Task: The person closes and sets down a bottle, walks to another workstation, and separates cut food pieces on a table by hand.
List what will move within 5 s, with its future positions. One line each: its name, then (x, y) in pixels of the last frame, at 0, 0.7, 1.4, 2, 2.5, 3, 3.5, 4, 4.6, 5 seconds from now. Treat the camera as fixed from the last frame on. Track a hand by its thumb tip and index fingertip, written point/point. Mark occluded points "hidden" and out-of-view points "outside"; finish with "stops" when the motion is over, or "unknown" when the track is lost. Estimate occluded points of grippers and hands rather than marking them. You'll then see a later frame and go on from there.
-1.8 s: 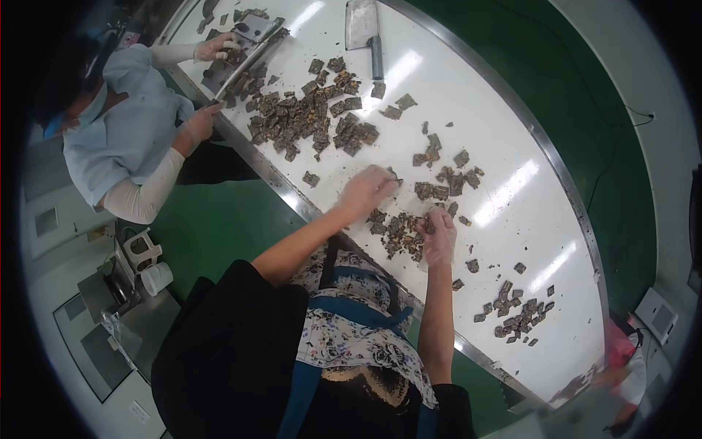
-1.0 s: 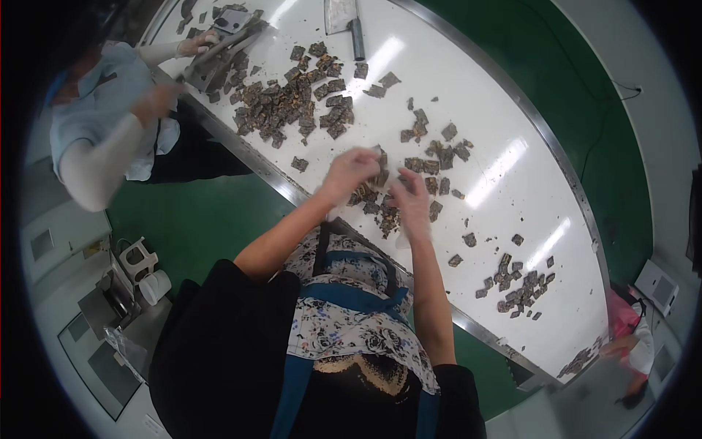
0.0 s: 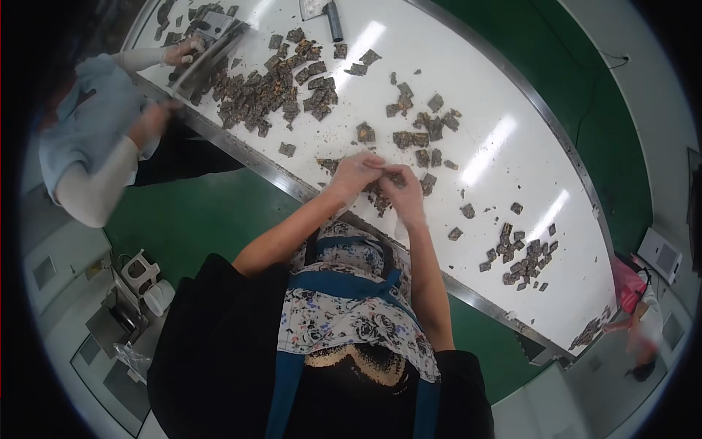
nut-studded dark candy piece: (365, 133) (365, 133) (365, 133) (365, 133) (365, 133) (370, 130) (373, 127) (369, 127) (378, 151) (376, 141)
handful of dark candy squares: (389, 176) (408, 188) (415, 195) (404, 204) (484, 210) hidden hidden hidden hidden hidden
left hand: (379, 173)/(380, 163) (389, 168)/(389, 159) (413, 152)/(411, 140) (404, 212)/(404, 202) (384, 169)/(387, 156) (370, 140)/(370, 135) (330, 125)/(326, 106) (321, 128)/(323, 120) (337, 106)/(327, 97) (329, 120)/(325, 109)
right hand: (384, 180)/(387, 171) (419, 180)/(410, 170) (418, 190)/(417, 180) (413, 204)/(411, 198) (492, 208)/(490, 205) (471, 201)/(474, 191) (398, 171)/(396, 169) (376, 133)/(377, 123) (380, 158)/(379, 143) (389, 158)/(395, 138)

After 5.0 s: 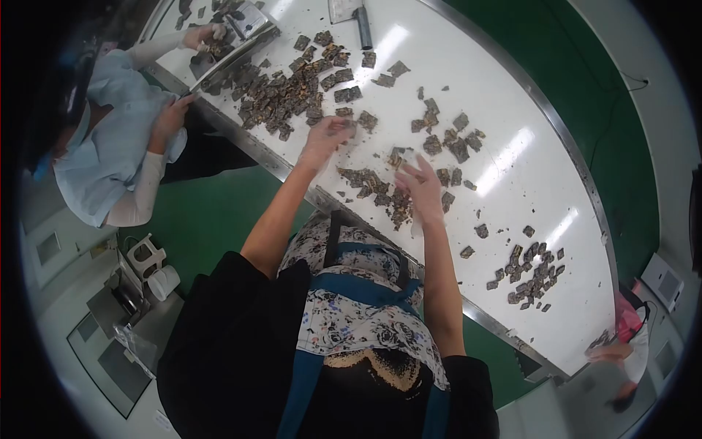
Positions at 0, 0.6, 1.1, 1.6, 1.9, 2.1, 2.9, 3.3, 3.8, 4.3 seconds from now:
handful of dark candy squares: hidden hidden (399, 181) (402, 189) (403, 193) (404, 192) (408, 177) (409, 189) stops
left hand: (353, 131)/(349, 120) (370, 145)/(364, 138) (401, 186)/(400, 157) (345, 110)/(337, 92) (344, 101)/(340, 87) (343, 98)/(342, 86) (364, 116)/(363, 102) (345, 88)/(341, 77) (334, 85)/(330, 76) (339, 103)/(337, 98)
right hand: (408, 174)/(416, 154) (400, 172)/(400, 164) (415, 162)/(392, 156) (409, 176)/(406, 169) (409, 181)/(406, 174) (412, 179)/(408, 173) (420, 161)/(414, 157) (416, 174)/(414, 169) stops

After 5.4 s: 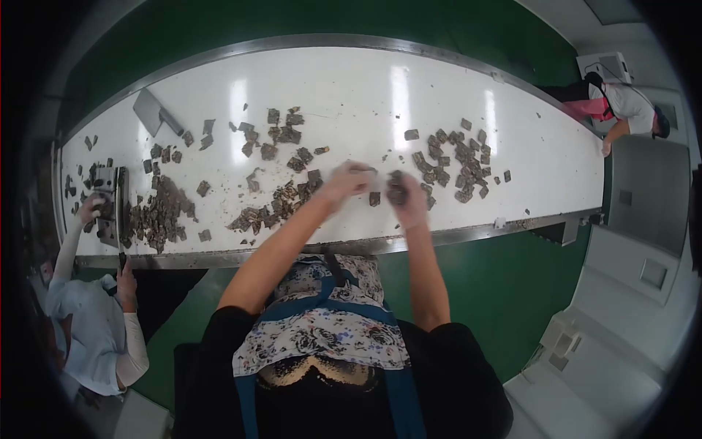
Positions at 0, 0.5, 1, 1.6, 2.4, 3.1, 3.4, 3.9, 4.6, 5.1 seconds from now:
handful of dark candy squares: hidden hidden hidden hidden (200, 181) (225, 188) (240, 193) (258, 197) (246, 193) (260, 205)
pile of cut dark candy: (162, 213) (162, 213) (162, 213) (162, 213) (162, 213) (162, 213) (162, 213) (162, 213) (162, 213) (171, 196)
left hand: (369, 175)/(365, 168) (284, 189)/(279, 179) (224, 186)/(217, 179) (157, 159)/(145, 151) (201, 184)/(195, 181) (226, 200)/(222, 188) (214, 194)/(213, 187) (210, 184)/(201, 174) (236, 194)/(234, 186) (186, 191)/(159, 195)
right hand: (409, 177)/(399, 174) (440, 184)/(434, 180) (281, 191)/(281, 186) (267, 179)/(267, 179) (264, 182)/(264, 181) (229, 190)/(230, 182) (243, 194)/(237, 182) (253, 190)/(253, 185) (242, 183)/(241, 181) (256, 195)/(256, 194)

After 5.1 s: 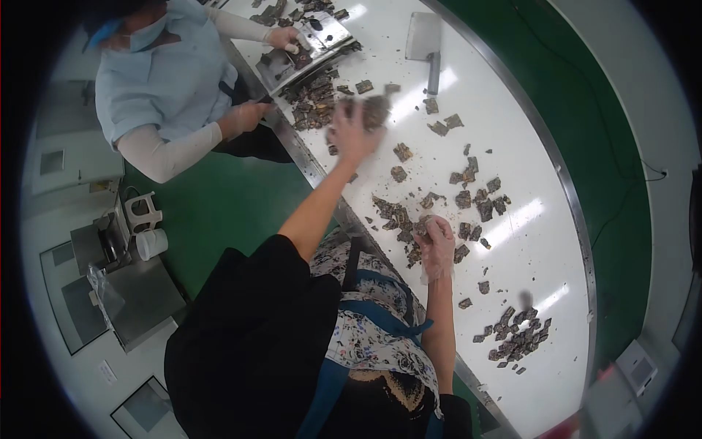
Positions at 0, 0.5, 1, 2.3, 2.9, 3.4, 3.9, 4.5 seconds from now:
handful of dark candy squares: (423, 228) (427, 234) (425, 239) (442, 250) (453, 243) (489, 267) (522, 355) hidden
pile of cut dark candy: (364, 114) (419, 185) (419, 185) (419, 185) (419, 185) (419, 185) (419, 185) hidden
left hand: (384, 134)/(362, 104) (335, 146)/(312, 130) (376, 153)/(371, 130) (446, 168)/(446, 158) (443, 162)/(447, 149) (486, 277)/(499, 261) (459, 279)/(472, 268) (428, 205)/(447, 192)
right hand: (431, 221)/(430, 218) (435, 227)/(436, 223) (432, 234)/(432, 229) (448, 244)/(449, 241) (452, 243)/(453, 235) (498, 270)/(498, 256) (530, 357)/(527, 356) (486, 270)/(488, 262)

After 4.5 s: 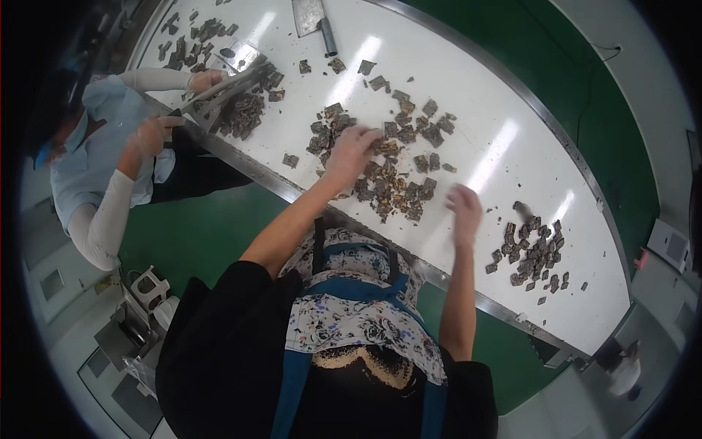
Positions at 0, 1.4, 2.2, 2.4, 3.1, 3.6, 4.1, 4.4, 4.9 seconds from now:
pile of cut dark candy: (242, 113) (242, 113) (242, 113) (248, 109) (319, 113) (314, 117) (316, 118) (306, 107) (306, 107)
handful of dark candy squares: hidden (406, 184) (385, 172) (387, 176) (389, 175) (394, 179) (396, 183) (385, 162) (397, 178)
left hand: (368, 152)/(378, 131) (360, 138)/(359, 129) (347, 136)/(342, 118) (229, 102)/(207, 106) (295, 95)/(284, 85) (282, 61)/(269, 50) (306, 77)/(304, 73) (329, 100)/(337, 97) (353, 146)/(359, 136)
right hand: (457, 193)/(456, 185) (405, 167)/(403, 164) (394, 156)/(387, 153) (394, 160)/(389, 160) (392, 159)/(390, 161) (398, 162)/(394, 165) (400, 165)/(398, 167) (392, 146)/(387, 145) (413, 164)/(403, 164)

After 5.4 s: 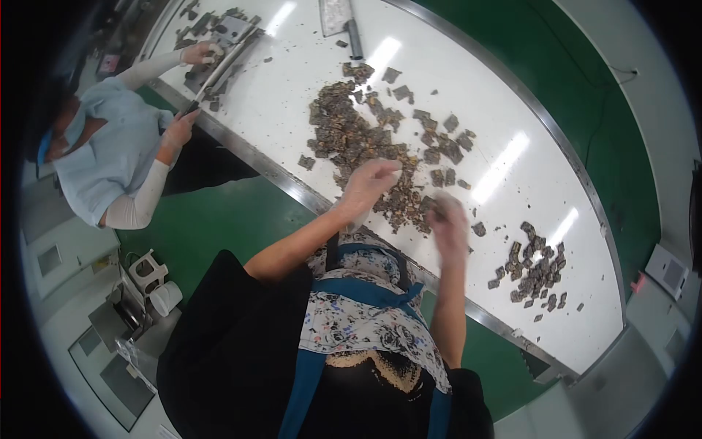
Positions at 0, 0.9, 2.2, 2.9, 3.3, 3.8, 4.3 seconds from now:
handful of dark candy squares: hidden (394, 191) (388, 192) (404, 205) (407, 205) (406, 204) (411, 184)
left hand: (392, 179)/(396, 168) (381, 186)/(382, 177) (363, 178)/(364, 175) (365, 132)/(372, 125) (380, 141)/(382, 131) (387, 143)/(386, 131) (400, 154)/(401, 162)
right hand: (450, 204)/(447, 197) (414, 193)/(404, 186) (393, 183)/(389, 183) (405, 194)/(405, 195) (408, 194)/(408, 194) (406, 193)/(406, 192) (410, 178)/(409, 175)

